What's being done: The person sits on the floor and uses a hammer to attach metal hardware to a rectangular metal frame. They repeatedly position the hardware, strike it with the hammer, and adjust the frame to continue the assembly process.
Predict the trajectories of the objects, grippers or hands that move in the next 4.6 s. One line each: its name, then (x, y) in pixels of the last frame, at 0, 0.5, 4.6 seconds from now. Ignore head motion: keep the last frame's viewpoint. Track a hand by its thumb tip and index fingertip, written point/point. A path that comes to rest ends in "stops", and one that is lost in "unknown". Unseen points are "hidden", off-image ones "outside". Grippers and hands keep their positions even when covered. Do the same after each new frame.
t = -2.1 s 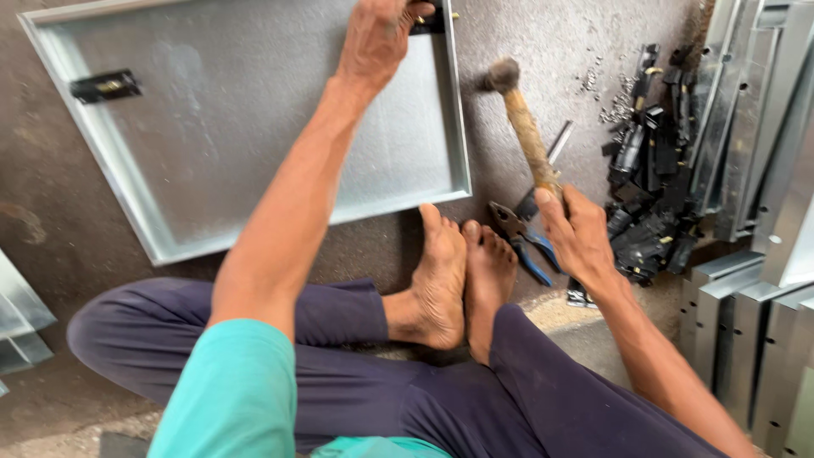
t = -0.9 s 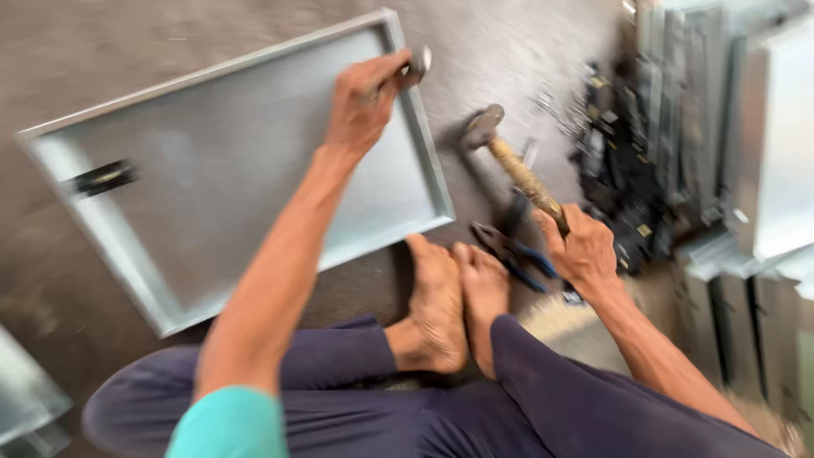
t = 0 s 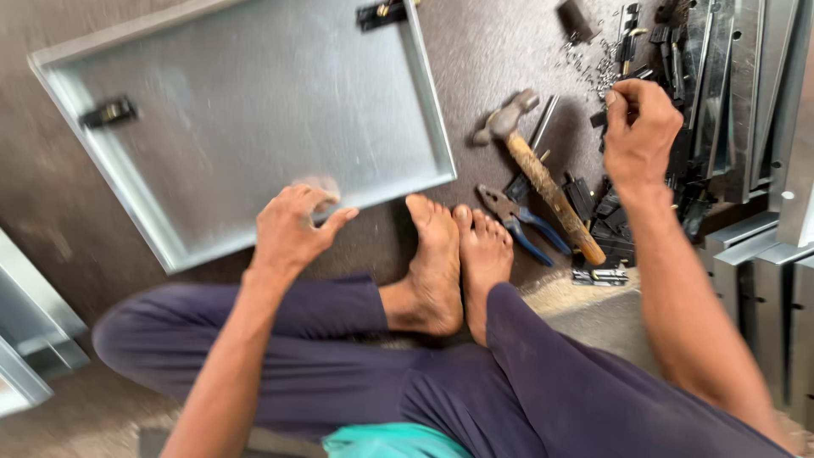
rectangular sheet-metal tray: (248, 121) (47, 135) (278, 115)
wooden-handled hammer: (541, 178) (541, 178) (454, 101)
left hand: (353, 200)/(339, 191) (228, 117)/(206, 115) unknown
right hand: (610, 96)/(613, 93) (377, 44)/(379, 31) (480, 154)/(492, 183)

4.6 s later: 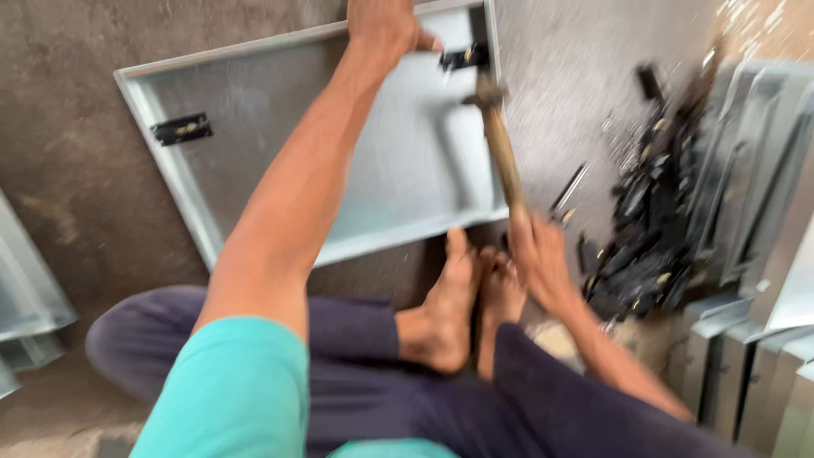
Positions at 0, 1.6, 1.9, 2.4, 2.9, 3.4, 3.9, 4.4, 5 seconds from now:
rectangular sheet-metal tray: (333, 137) outside outside hidden hidden hidden hidden hidden hidden
rectangular sheet-metal tray: (795, 267) hidden hidden outside (515, 186) (277, 118) (252, 155) stops
wooden-handled hammer: (502, 159) (553, 202) stops
black latch with brass pin: hidden hidden hidden hidden hidden hidden hidden (577, 281) (398, 190)
right hand: (522, 212)/(523, 237) (250, 256)/(243, 235) (358, 168)/(360, 155) (775, 194)/(780, 177) (586, 303)/(603, 259) (430, 255)/(425, 235) (623, 259)/(640, 254) (625, 261)/(624, 254) (601, 242)/(603, 238)

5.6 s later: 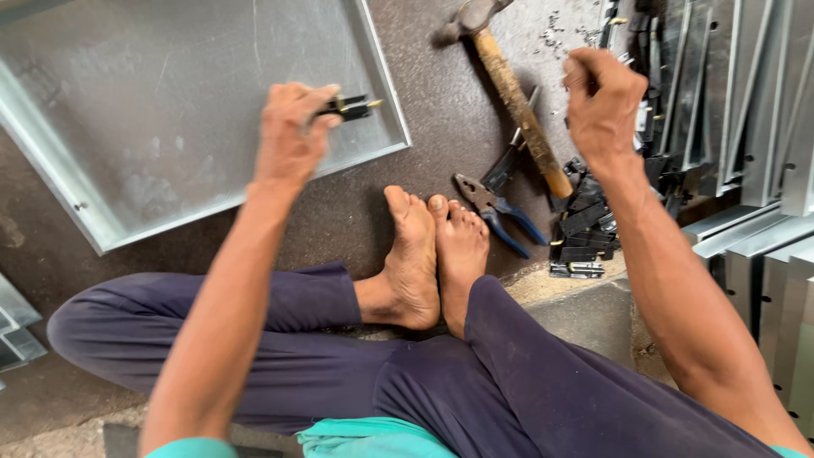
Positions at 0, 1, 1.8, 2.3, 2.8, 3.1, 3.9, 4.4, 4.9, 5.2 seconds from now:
blue-handled pliers: (497, 212) (497, 212) (623, 313) (592, 329) stops
black latch with brass pin: (348, 108) (363, 111) (374, 116) (389, 120) (371, 118) (365, 120) (367, 112) (373, 110) (377, 102) (387, 103)
left hand: (341, 110)/(342, 86) (347, 114)/(356, 107) (341, 137)/(347, 115) (359, 130)/(363, 113) (354, 113)/(356, 112) (354, 112)/(356, 116) (365, 116)/(359, 102) (368, 113)/(363, 108) (379, 108)/(373, 97) (388, 108)/(380, 98)
right hand: (570, 63)/(571, 59) (480, 153)/(485, 145) (613, 329)/(636, 305) (581, 110)/(585, 99) (451, 81)/(460, 75) (464, 82)/(475, 72) (477, 85)/(485, 85) (419, 95)/(422, 82) (401, 109)/(418, 110) (495, 115)/(526, 91)

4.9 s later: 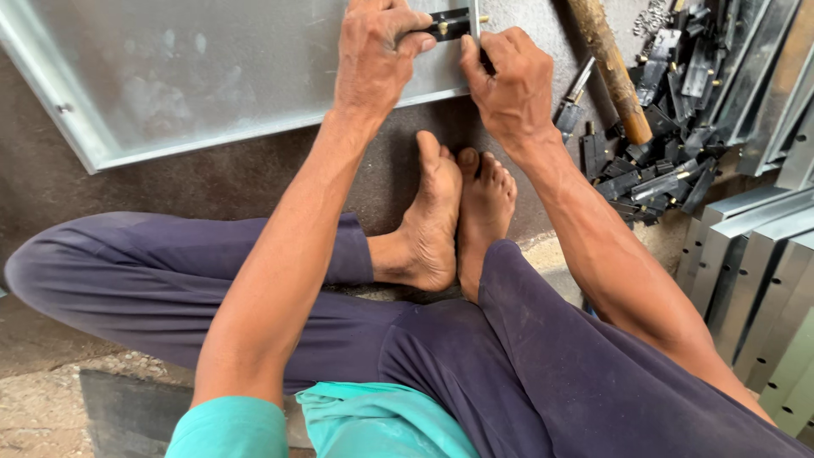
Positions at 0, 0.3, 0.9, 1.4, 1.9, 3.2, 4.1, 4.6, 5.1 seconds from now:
wooden-handled hammer: (604, 53) (604, 28) (543, 95) (510, 77) (570, 150) (636, 158) (613, 139) (597, 169) (599, 107)
black latch with brass pin: (446, 25) (456, 30) (460, 31) (450, 29) (475, 47) stops
thin steel punch: (580, 79) (580, 79) (580, 79) (580, 79) (580, 79) outside (557, 46) (515, 75) (515, 75)
left hand: (436, 37)/(431, 22) (446, 39)/(439, 25) (443, 34)/(432, 36) (440, 30)/(432, 30) outside outside outside unknown
right hand: (464, 41)/(481, 45) (573, 61)/(617, 35) (541, 165)/(536, 181) (523, 140)/(530, 164) (574, 207)/(581, 218) (610, 144)/(603, 172) (618, 195)/(606, 222) (599, 218)/(581, 243) (605, 192)/(583, 217)

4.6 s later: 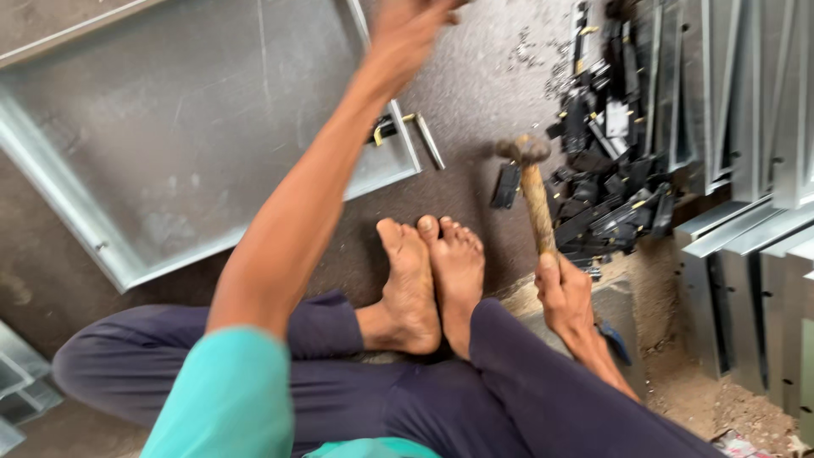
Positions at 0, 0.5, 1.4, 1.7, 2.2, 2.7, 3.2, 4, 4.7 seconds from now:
rectangular sheet-metal tray: (203, 121) (203, 121) (203, 121) (203, 121) (203, 121) (203, 163) (198, 196) (130, 246) (130, 246)
wooden-handled hammer: (538, 210) (515, 161) (522, 187) (547, 202) (561, 195) (561, 195) (539, 157) (463, 148) (478, 151)
black latch with brass pin: (384, 129) (384, 129) (384, 129) (384, 129) (397, 131) (379, 132) (349, 128) (347, 131) (345, 133)
short dark metal cylinder: hidden (397, 112) (389, 99) (485, 220) stops
right hand: (544, 256)/(538, 279) (529, 236)/(521, 260) (520, 244)/(532, 247) (563, 242)/(581, 237) (554, 75)/(559, 68) (462, 158)/(453, 142) (473, 182)/(485, 161) (470, 230)/(471, 232) (465, 230)/(475, 250)

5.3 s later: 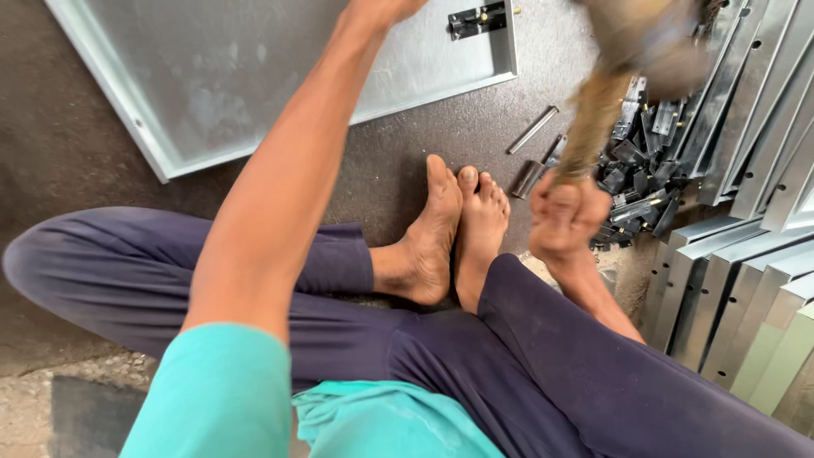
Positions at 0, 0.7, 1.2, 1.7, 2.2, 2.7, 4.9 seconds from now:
wooden-handled hammer: (595, 114) (525, 122) (646, 126) (740, 153) (530, 105) (603, 94) (575, 168)
thin steel punch: (533, 130) (533, 130) (562, 87) (479, 7) outside hidden hidden
left hand: (452, 38)/(434, 17) (447, 38)/(455, 4) (533, 99)/(549, 89) (468, 19)/(473, 0) outside (464, 9)/outside (377, 135)/(351, 116)
right hand: (558, 188)/(540, 195) (541, 180)/(531, 203) (619, 196)/(588, 216) (643, 196)/(600, 189) (553, 173)/(539, 202) (581, 170)/(566, 186) (620, 98)/(648, 87)

